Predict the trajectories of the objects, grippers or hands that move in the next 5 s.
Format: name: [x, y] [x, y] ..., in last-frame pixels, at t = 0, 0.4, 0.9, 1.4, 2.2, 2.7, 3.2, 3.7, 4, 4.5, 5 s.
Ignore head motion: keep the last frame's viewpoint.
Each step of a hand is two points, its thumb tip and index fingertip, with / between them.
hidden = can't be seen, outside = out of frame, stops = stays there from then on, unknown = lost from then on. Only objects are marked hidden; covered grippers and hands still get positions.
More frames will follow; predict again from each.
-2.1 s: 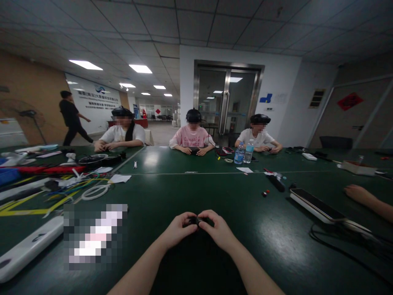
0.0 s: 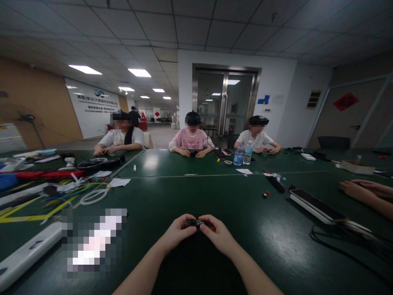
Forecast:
small dark cap: hidden hidden hidden hidden hidden hidden [208, 213] [224, 204] [233, 198] [229, 198] [228, 199]
right hand: [201, 226]/[197, 220] [200, 227]/[197, 221] [201, 225]/[198, 220] [201, 225]/[198, 222] [202, 224]/[198, 221] [201, 223]/[198, 220] [209, 214]/[208, 209] [225, 203]/[224, 200] [234, 200]/[235, 196] [229, 201]/[230, 196] [228, 202]/[229, 198]

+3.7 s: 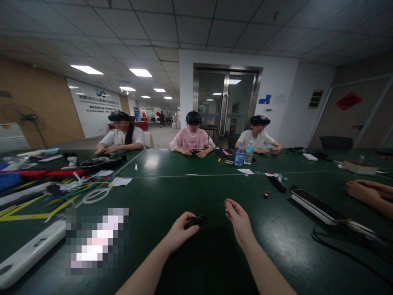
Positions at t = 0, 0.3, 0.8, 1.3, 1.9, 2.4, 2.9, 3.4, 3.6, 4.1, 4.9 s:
small dark cap: [225, 204] [234, 198] [230, 198] [230, 199] [229, 199] [229, 199] [208, 214] [204, 221] hidden hidden hidden
right hand: [227, 203]/[226, 200] [236, 200]/[236, 196] [231, 201]/[232, 195] [229, 201]/[230, 198] [228, 202]/[229, 198] [228, 203]/[229, 198] [208, 217]/[206, 211] [204, 224]/[200, 219] [204, 222]/[201, 217] [203, 226]/[200, 218] [203, 227]/[198, 223]

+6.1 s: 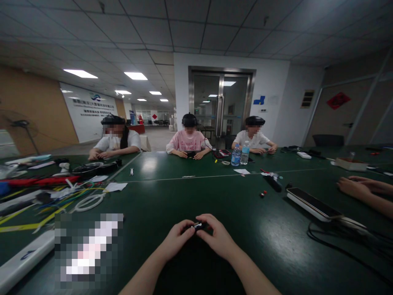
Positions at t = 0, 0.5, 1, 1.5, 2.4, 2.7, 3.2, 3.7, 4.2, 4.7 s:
small dark cap: hidden hidden hidden hidden [220, 206] [215, 210] [204, 217] hidden hidden hidden
right hand: [199, 232]/[195, 220] [200, 229]/[196, 224] [200, 231]/[197, 227] [200, 230]/[197, 227] [221, 208]/[221, 205] [230, 202]/[231, 200] [206, 220]/[205, 214] [200, 231]/[197, 226] [200, 229]/[197, 225] [203, 235]/[197, 221]

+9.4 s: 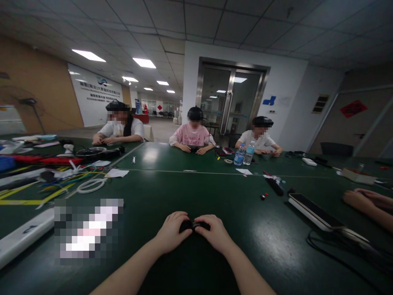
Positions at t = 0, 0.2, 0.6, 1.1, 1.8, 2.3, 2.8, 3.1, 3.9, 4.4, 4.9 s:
small dark cap: hidden hidden hidden [202, 214] [220, 203] [213, 208] hidden hidden hidden hidden hidden
right hand: [196, 229]/[194, 221] [196, 230]/[193, 221] [197, 226]/[195, 220] [203, 216]/[200, 211] [220, 206]/[222, 199] [212, 211]/[211, 204] [195, 229]/[192, 223] [196, 228]/[193, 223] [196, 231]/[192, 221] [197, 226]/[192, 218] [197, 227]/[194, 217]

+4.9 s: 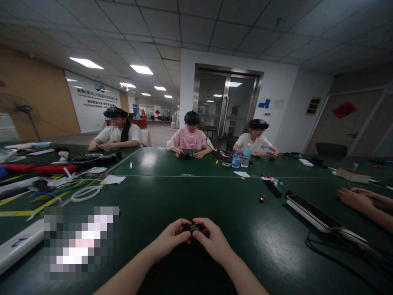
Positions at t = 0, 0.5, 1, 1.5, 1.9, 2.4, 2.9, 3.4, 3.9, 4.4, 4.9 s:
small dark cap: hidden hidden hidden [200, 217] [214, 207] [229, 202] [223, 203] [214, 210] [196, 225] stops
right hand: [194, 232]/[191, 222] [194, 231]/[191, 222] [194, 230]/[191, 224] [201, 220]/[199, 214] [215, 209]/[216, 203] [231, 203]/[230, 199] [223, 207]/[224, 200] [212, 212]/[214, 204] [196, 228]/[193, 223] [194, 231]/[190, 227] [195, 232]/[191, 227]

